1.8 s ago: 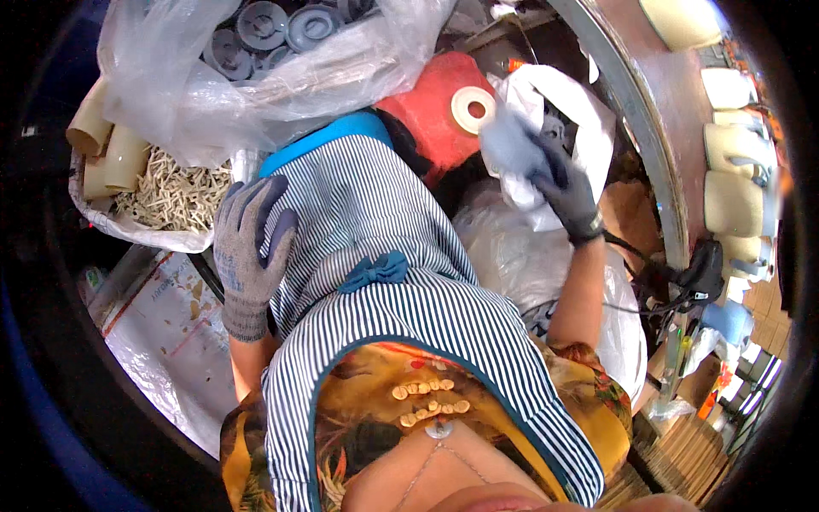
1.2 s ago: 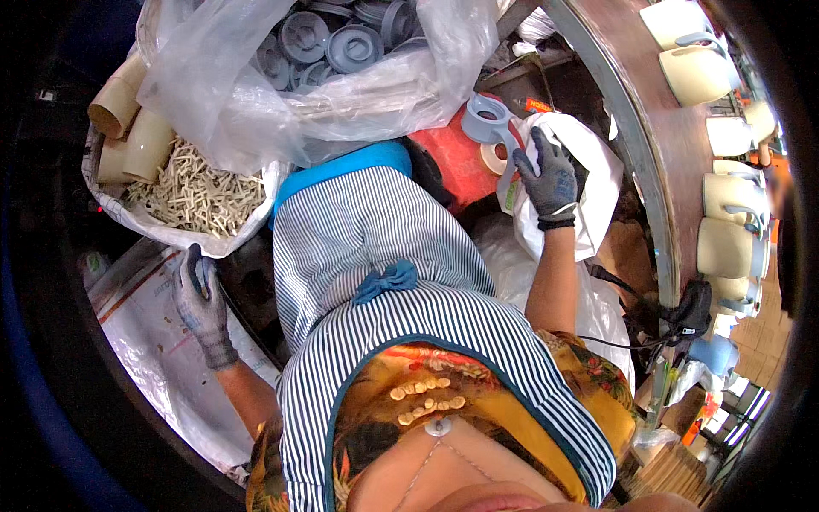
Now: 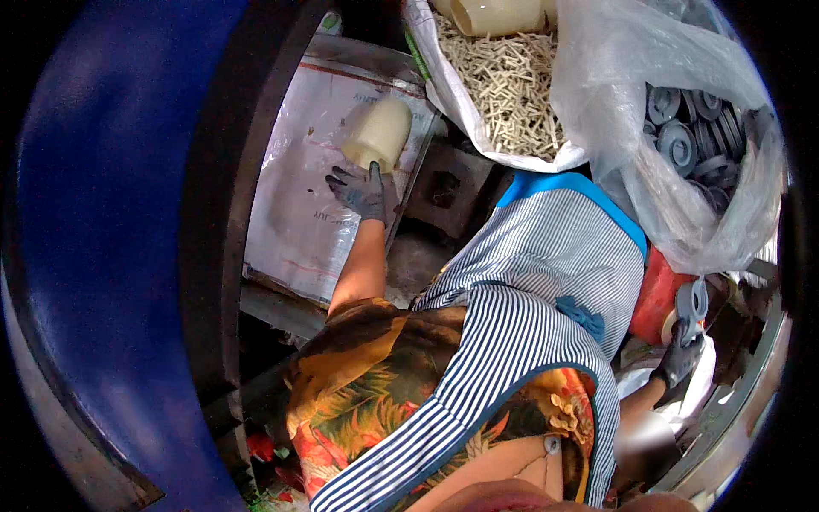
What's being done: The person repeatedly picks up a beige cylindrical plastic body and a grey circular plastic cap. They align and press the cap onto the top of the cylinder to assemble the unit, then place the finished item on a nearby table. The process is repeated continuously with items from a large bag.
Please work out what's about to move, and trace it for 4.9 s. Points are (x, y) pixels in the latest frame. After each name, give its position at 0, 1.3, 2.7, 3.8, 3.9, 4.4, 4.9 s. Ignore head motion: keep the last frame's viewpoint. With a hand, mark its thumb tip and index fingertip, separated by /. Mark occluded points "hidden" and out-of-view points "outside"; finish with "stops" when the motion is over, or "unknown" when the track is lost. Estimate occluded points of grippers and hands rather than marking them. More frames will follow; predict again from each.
grey jug top with spout and handle: (691, 302) (712, 319) (700, 298) (654, 235) (653, 236) (646, 239) (648, 242)
beige cylindrical jug body: (377, 136) (624, 253) (584, 282) (575, 279) (573, 278) (579, 284) (582, 286)
left hand: (379, 161)/(334, 162) (565, 270)/(599, 231) (610, 254)/(629, 220) (606, 226)/(614, 203) (601, 228)/(613, 201) (610, 257)/(644, 226) (634, 235)/(626, 222)
right hand: (681, 327)/(699, 332) (585, 294)/(667, 245) (691, 315)/(698, 324) (667, 255)/(657, 247) (665, 257)/(656, 247) (646, 259)/(650, 248) (649, 255)/(648, 250)

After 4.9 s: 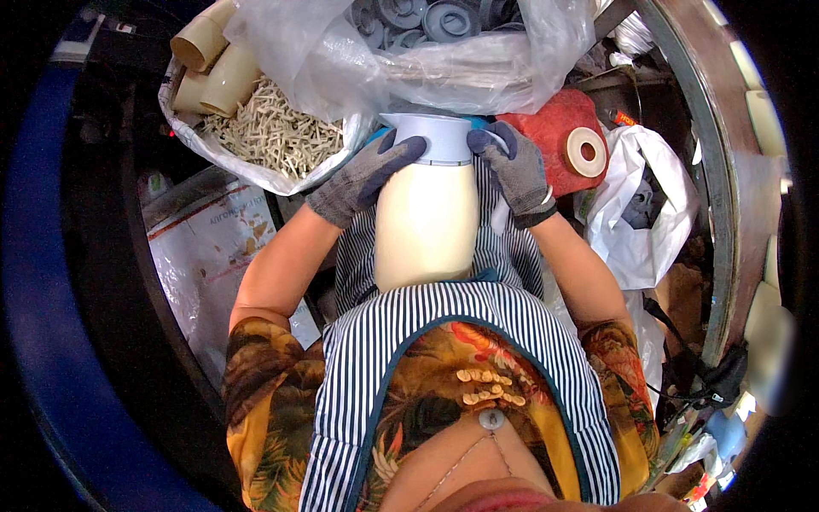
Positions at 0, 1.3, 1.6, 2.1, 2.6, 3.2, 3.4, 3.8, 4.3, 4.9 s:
grey jug top with spout and handle: (430, 137) (613, 121) (614, 121) (613, 123) (362, 121) (266, 199) (281, 200) (297, 232) (306, 247) (318, 216)
beige cylindrical jug body: (427, 224) (577, 156) (578, 159) (573, 149) (457, 98) (333, 143) (341, 130) (360, 164) (397, 196) (432, 185)
grey round base cap: hidden hidden hidden hidden hidden outside (488, 158) (489, 194) (483, 169) (525, 175)
beige ring-shaped tool: (585, 152) (746, 213) (759, 125) (664, 194) (624, 175) (584, 159) stops
left hand: (425, 142)/(430, 135) (599, 165)/(594, 84) (597, 167)/(592, 86) (641, 95)/(629, 68) (374, 127)/(356, 93) (239, 187)/(247, 179) (250, 178)/(256, 168) (260, 201)/(271, 189) (304, 217)/(296, 189) (327, 203)/(321, 172)
right hand: (472, 138)/(480, 132) (742, 208)/(759, 185) unknown

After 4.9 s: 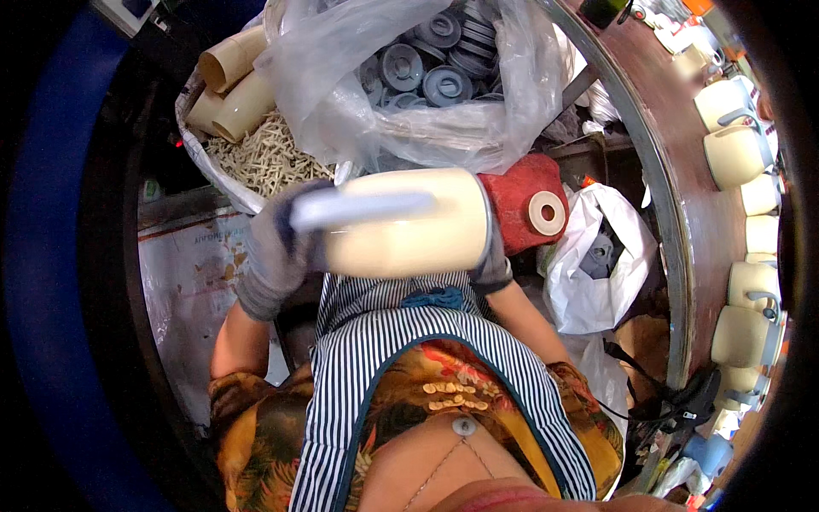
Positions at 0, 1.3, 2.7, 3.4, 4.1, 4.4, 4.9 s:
grey jug top with spout and handle: (314, 230) (775, 234) hidden hidden hidden hidden hidden
beige cylindrical jug body: (407, 225) (739, 227) hidden hidden hidden hidden hidden
grey jug top with spout and handle: hidden hidden hidden (573, 330) (522, 224) (538, 202) (536, 193)
left hand: (322, 222)/(320, 197) (454, 228)/(469, 198) (471, 192)/(497, 204) (483, 207)/(502, 213) (509, 208)/(509, 204) (486, 207)/(486, 192) (257, 196)/(263, 187)
right hand: (450, 229)/(448, 202) (755, 234)/(758, 251) (551, 395)/(555, 401) (530, 362)/(532, 356) (512, 298)/(520, 269) (542, 246)/(560, 235) (546, 222)/(562, 212)

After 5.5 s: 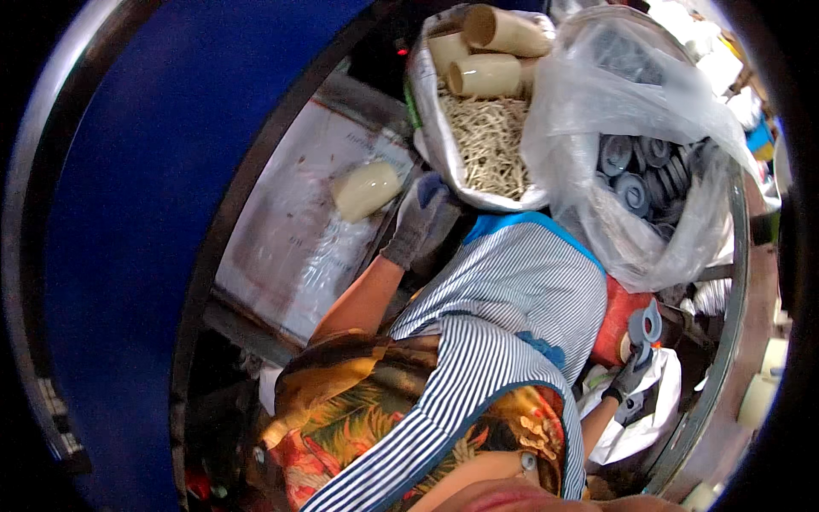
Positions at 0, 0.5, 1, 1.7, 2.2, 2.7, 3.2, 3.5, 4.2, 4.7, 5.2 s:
grey jug top with spout and handle: (646, 325) (652, 331) (652, 331) (652, 331) (652, 331) (652, 331) (652, 331) (652, 331) (628, 269) (618, 272) (611, 275)
beige cylindrical jug body: (365, 189) (373, 183) (580, 182) (592, 329) (584, 310) (587, 298) (584, 291) (603, 288) (587, 305) (598, 305) (584, 311)
left hand: (447, 190)/(438, 178) (345, 184)/(354, 182) (468, 181)/(477, 171) (555, 306)/(579, 298) (544, 310)/(556, 299) (561, 316)/(572, 304) (537, 159)/(550, 146) (583, 227)/(582, 214) (599, 255)/(602, 259) (620, 250)/(611, 265) (599, 266)/(609, 255)
right hand: (639, 354)/(650, 350) (653, 372)/(668, 375) (557, 257)/(615, 197) (563, 333)/(591, 251) (548, 334)/(588, 263) (563, 337)/(605, 276) (577, 337)/(612, 275) (597, 320)/(632, 290) (659, 294)/(649, 286) (649, 292)/(643, 283) (639, 297)/(636, 289)

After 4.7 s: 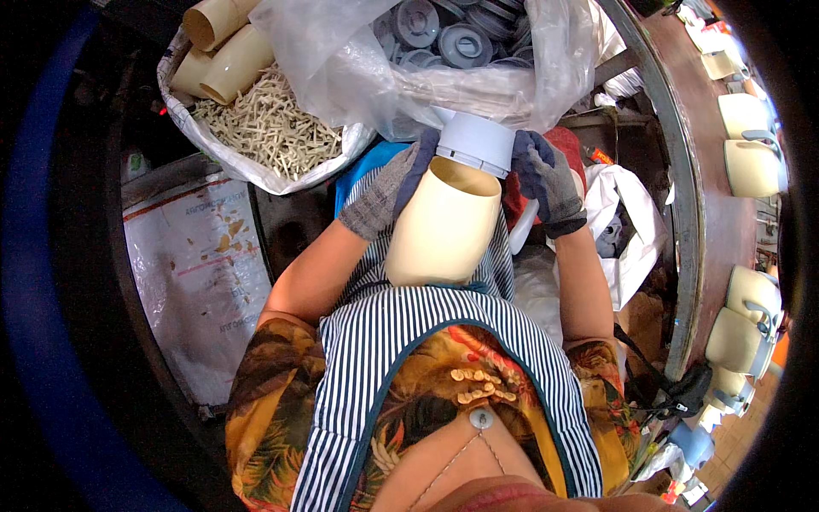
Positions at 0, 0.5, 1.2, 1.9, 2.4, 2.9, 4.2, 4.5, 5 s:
beige ring-shaped tool: (567, 197) (567, 197) (614, 207) (670, 221) (721, 157) (611, 213) (565, 184) stops
grey jug top with spout and handle: (476, 143) (470, 152) (444, 159) (587, 152) (589, 153) (584, 139) (291, 227) (292, 222) (302, 216)
beige cylindrical jug body: (443, 224) (440, 230) (433, 234) (551, 187) (551, 188) (542, 145) (348, 174) (370, 174) (406, 202)
grey round base cap: hidden hidden hidden hidden hidden hidden (420, 32) (463, 112) (510, 202)
left hand: (439, 140)/(456, 149) (439, 163)/(448, 138) (434, 177)/(426, 149) (578, 190)/(580, 118) (572, 193)/(578, 115) (639, 173)/(625, 137) (268, 190)/(268, 188) (303, 209)/(281, 180) (290, 161)/(316, 160)
right hand: (521, 146)/(511, 138) (515, 156)/(509, 146) (529, 174)/(547, 156) (672, 224)/(692, 216) (725, 156)/(732, 137) (629, 198)/(638, 188) (384, 22)/(404, 4) (473, 107)/(465, 72) (493, 219)/(504, 158)

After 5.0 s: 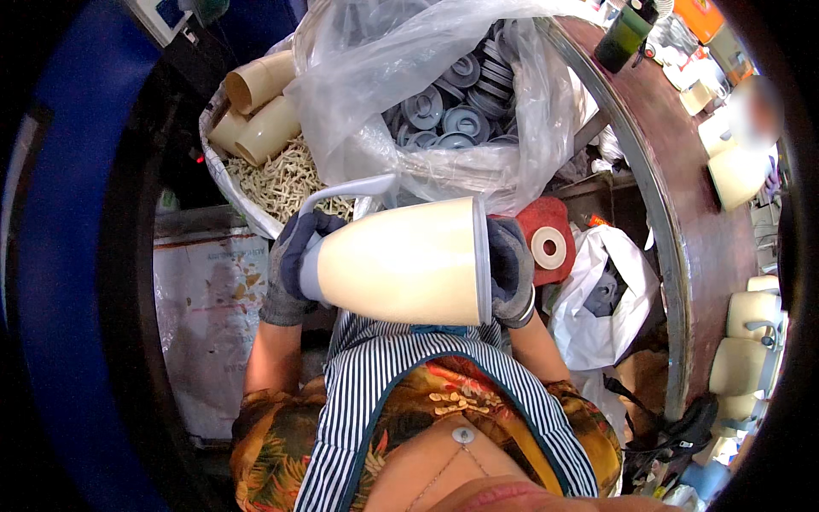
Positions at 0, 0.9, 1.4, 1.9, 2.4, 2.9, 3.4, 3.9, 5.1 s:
grey jug top with spout and handle: (314, 269) (733, 243) hidden hidden hidden hidden hidden hidden hidden
beige cylindrical jug body: (399, 262) (654, 253) hidden hidden hidden hidden hidden hidden hidden
grey jug top with spout and handle: hidden hidden hidden hidden (577, 402) (550, 315) (483, 278) (482, 272) (560, 227)
left hand: (307, 221)/(328, 223) (510, 283)/(520, 192) (431, 266)/(448, 232) (440, 285)/(457, 258) (429, 282)/(442, 255) (451, 289)/(458, 246) (461, 234)/(483, 242) (453, 225)/(485, 253) (223, 309)/(229, 317)
right hand: (470, 275)/(478, 223) (680, 308)/(689, 287) (641, 312)/(645, 296) (520, 407)/(531, 396) (565, 405)/(568, 402) (609, 350)/(602, 358) (542, 310)/(531, 284) (520, 309)/(527, 278) (571, 237)/(591, 226)

